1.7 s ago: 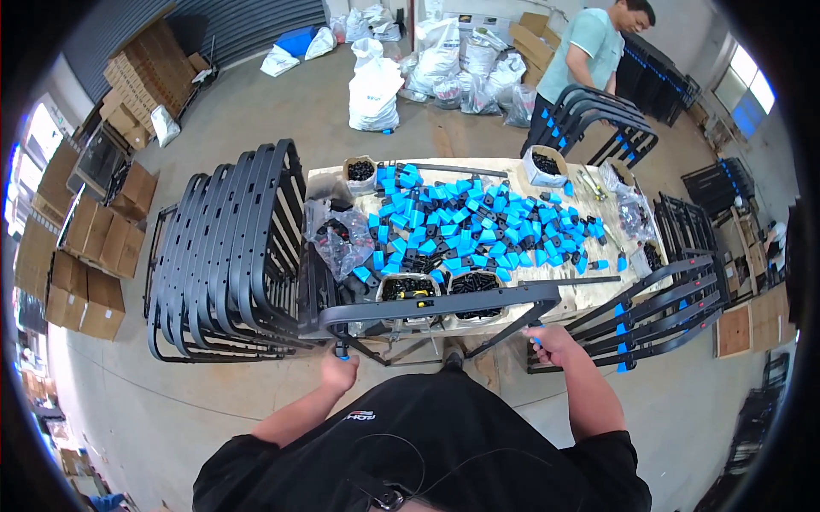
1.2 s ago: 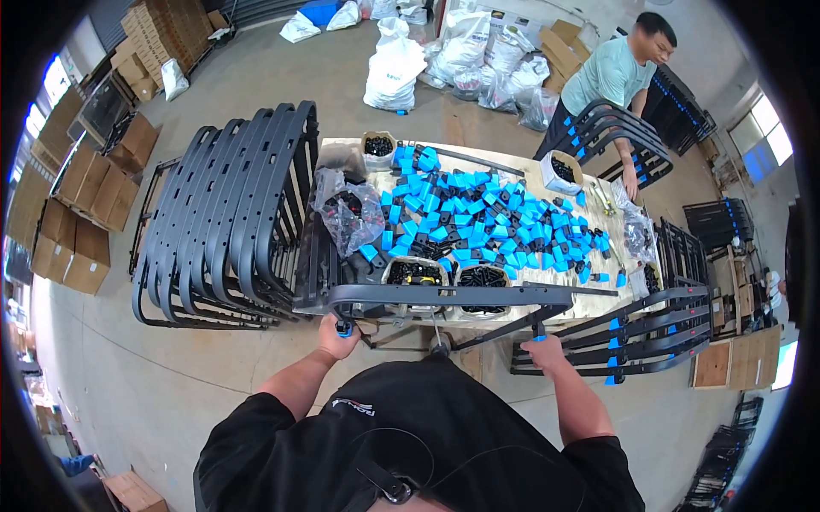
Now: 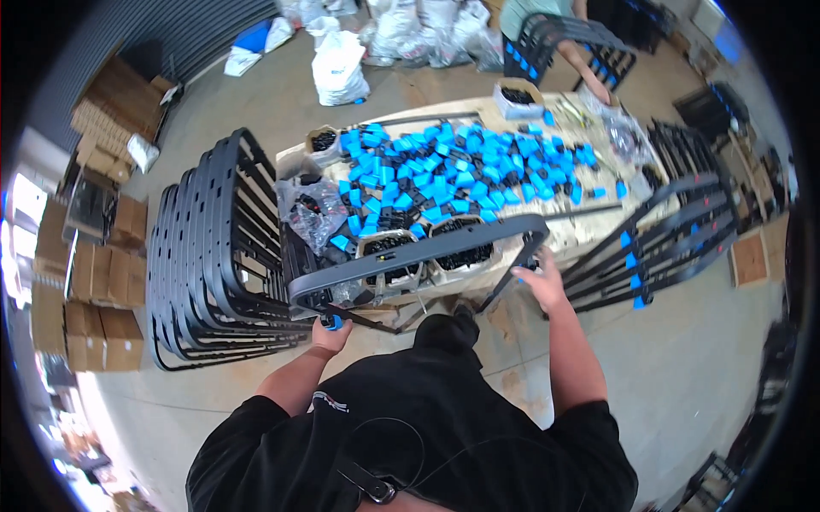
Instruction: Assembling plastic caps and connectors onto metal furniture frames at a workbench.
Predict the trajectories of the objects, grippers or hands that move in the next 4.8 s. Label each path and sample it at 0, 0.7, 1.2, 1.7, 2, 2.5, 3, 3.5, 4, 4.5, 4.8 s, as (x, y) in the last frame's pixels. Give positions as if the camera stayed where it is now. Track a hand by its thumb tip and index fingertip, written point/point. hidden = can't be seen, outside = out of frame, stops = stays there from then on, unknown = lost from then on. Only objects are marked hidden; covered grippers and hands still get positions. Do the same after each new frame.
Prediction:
black metal U-frame: (416, 252) (393, 265) (391, 265) (397, 271) (398, 272) (398, 276) (391, 251) stops
small red plastic insert: hidden hidden hidden hidden hidden hidden hidden hidden hidden (350, 247) (362, 262)
left hand: (350, 321)/(342, 312) (350, 318)/(331, 317) (346, 339)/(341, 348) (350, 332)/(342, 341) (352, 329)/(330, 319) (347, 327)/(336, 323) (288, 228)/(291, 224) (312, 218)/(311, 214) (314, 207)/(310, 196) (358, 262)/(351, 234) (375, 272)/(368, 257)
right hand: (526, 266)/(538, 246) (388, 191)/(395, 186) (392, 199)/(400, 195) (388, 203)/(397, 201) (392, 205)/(400, 202) (387, 208)/(394, 203) (383, 207)/(390, 202) (387, 213)/(393, 211) (384, 208)/(393, 207) (384, 202)/(392, 196) (387, 201)/(395, 193)

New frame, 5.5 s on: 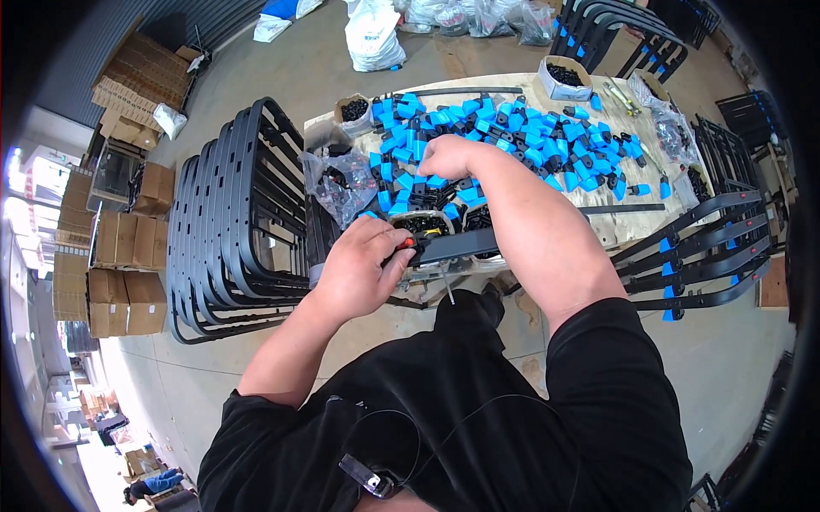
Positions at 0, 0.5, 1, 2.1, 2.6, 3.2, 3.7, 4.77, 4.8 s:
black metal U-frame: (436, 248) (436, 248) (436, 248) (487, 353) (619, 367) (718, 307) (727, 273) (715, 270) (715, 270)
small red plastic insert: (407, 242) (418, 248) (417, 246) (457, 337) (595, 359) (723, 301) (735, 270) (726, 269) (726, 269)
left hand: (409, 257)/(407, 240) (413, 269)/(415, 231) (384, 275)/(369, 224) (382, 329)/(374, 327) (564, 395)/(564, 388) (710, 352)/(704, 340) (728, 321)/(722, 309) (538, 358)/(528, 349) (498, 370)/(492, 365)
right hand: (420, 176)/(427, 169) (419, 178)/(427, 172) (426, 173)/(442, 176) (564, 308)/(575, 289) (690, 359)/(680, 364) (717, 387)/(713, 385) (593, 467)/(584, 473) (624, 414)/(619, 421) (621, 415)/(617, 422)

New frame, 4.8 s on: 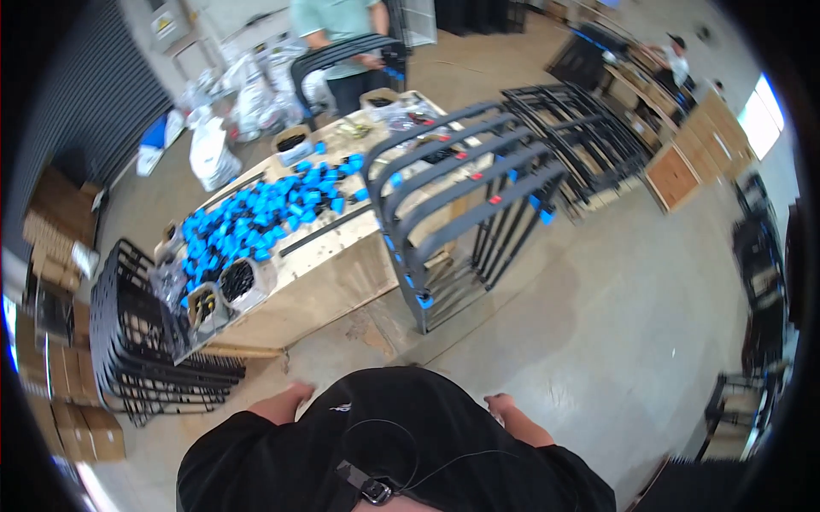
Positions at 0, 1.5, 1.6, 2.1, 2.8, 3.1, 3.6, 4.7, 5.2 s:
black metal U-frame: hidden (101, 376) (101, 376) (97, 367) (100, 418) (140, 458) (150, 443) (187, 442) (191, 384)
left hand: (314, 393)/(313, 391) (212, 423)/(217, 426) (187, 423)/(190, 425) (103, 391)/(105, 397) (119, 441)/(124, 452) (178, 479)/(186, 487) (186, 439)/(195, 443) (162, 481)/(165, 484) (152, 415)/(160, 420)
right hand: (485, 394)/(489, 403) (286, 312)/(291, 311) (276, 313)/(281, 312) (249, 319)/(255, 317) (261, 345)/(267, 341) (285, 354)/(291, 349) (224, 396)/(231, 395) (226, 394)/(222, 385) (236, 343)/(234, 336)

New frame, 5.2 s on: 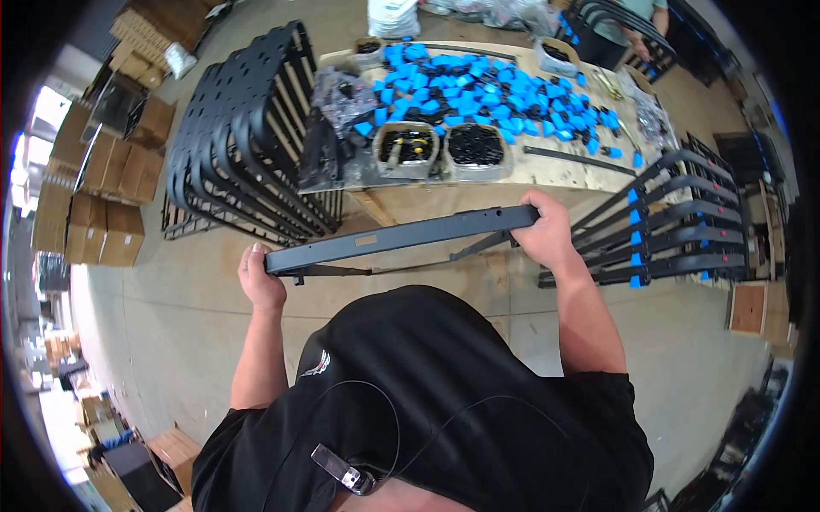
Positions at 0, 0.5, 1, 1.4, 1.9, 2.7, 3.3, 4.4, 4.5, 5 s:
black metal U-frame: (397, 237) (422, 185) (439, 141) (446, 134) (443, 139) (442, 129) (451, 139) (441, 138) stops
left hand: (256, 246)/(268, 258) (287, 175)/(303, 187) (317, 124)/(328, 134) (326, 126)/(332, 143) (324, 127)/(333, 135) (374, 95)/(362, 96) (394, 109)/(372, 121) (386, 104)/(367, 114) (386, 103)/(367, 113) (380, 108)/(372, 101)
right hand: (513, 224)/(523, 217) (530, 188)/(539, 186) (540, 153)/(549, 152) (545, 137)/(551, 131) (541, 140)/(547, 136) (519, 120)/(527, 91) (499, 184)/(499, 176) (479, 150)/(476, 150) (479, 151)/(477, 149) (476, 168)/(474, 173)

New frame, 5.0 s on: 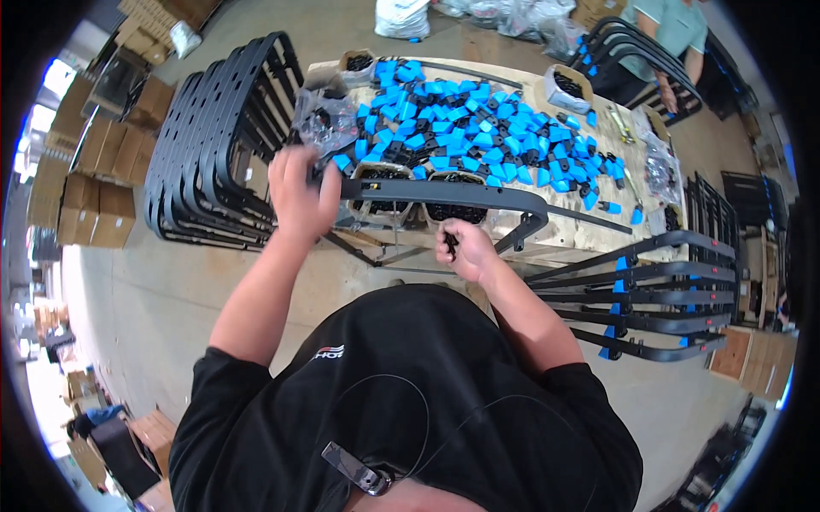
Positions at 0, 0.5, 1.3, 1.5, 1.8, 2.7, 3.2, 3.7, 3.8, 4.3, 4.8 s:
handful of black bolts: (450, 242) (490, 320) (489, 343) (488, 342) (476, 315) (538, 274) hidden hidden hidden hidden hidden
blue and black plastic connector: hidden hidden hidden hidden hidden hidden hidden hidden hidden (597, 223) (489, 275)
blue and black plastic connector: hidden hidden hidden hidden hidden hidden hidden hidden hidden (582, 258) (508, 290)
left hand: (336, 176)/(327, 169) (371, 194)/(367, 191) (385, 198)/(387, 193) (382, 189)/(382, 188) (384, 187)/(382, 184) (407, 203)/(407, 199) (429, 167)/(421, 165) (424, 166)/(419, 165) (427, 164)/(422, 164) (481, 209)/(488, 176) (494, 304)/(483, 266)
right hand: (450, 228)/(447, 233) (496, 304)/(489, 315) (491, 333)/(486, 341) (493, 326)/(489, 333) (484, 292)/(479, 302) (552, 264)/(543, 263) (586, 199)/(588, 209) (578, 190)/(586, 197) (584, 188)/(586, 197) (596, 246)/(578, 240) (513, 277)/(500, 298)

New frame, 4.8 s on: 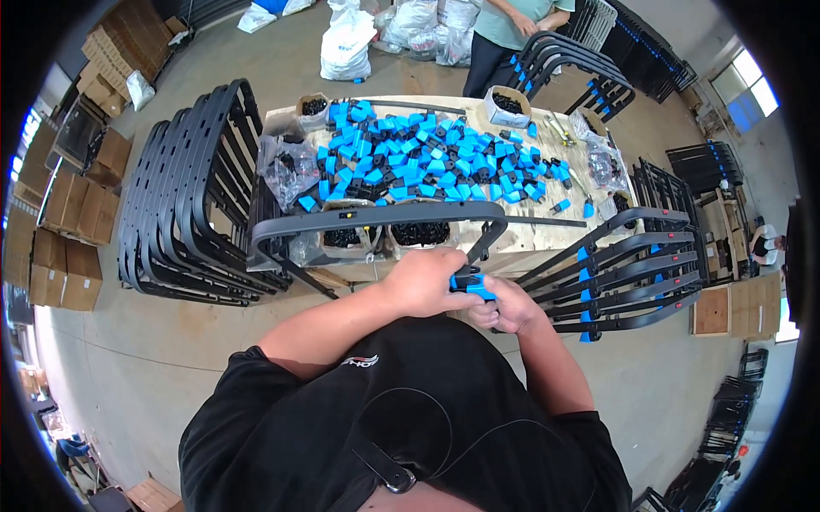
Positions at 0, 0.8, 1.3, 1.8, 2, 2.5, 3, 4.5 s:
handful of black bolts: hidden hidden (517, 285) (512, 285) (513, 283) (509, 285) (495, 293) hidden
blue and black plastic connector: (464, 278) (345, 236) (354, 234) stops
blue and black plastic connector: (482, 292) (486, 284) (442, 282) (495, 283) (505, 285) (496, 279) (484, 277) (472, 271)
left hand: (473, 304)/(456, 274) (360, 256)/(345, 247) (456, 278)/(452, 282) (503, 293)/(499, 276) (510, 299)/(510, 277) (505, 291)/(505, 279) (493, 291)/(492, 259) (477, 273)/(475, 270)
right hand: (484, 278)/(476, 301) (487, 281)/(481, 295) (508, 263)/(497, 274) (524, 250)/(492, 267) (519, 248)/(487, 266) (508, 252)/(489, 265) (490, 284)/(484, 291) (487, 256)/(485, 263)

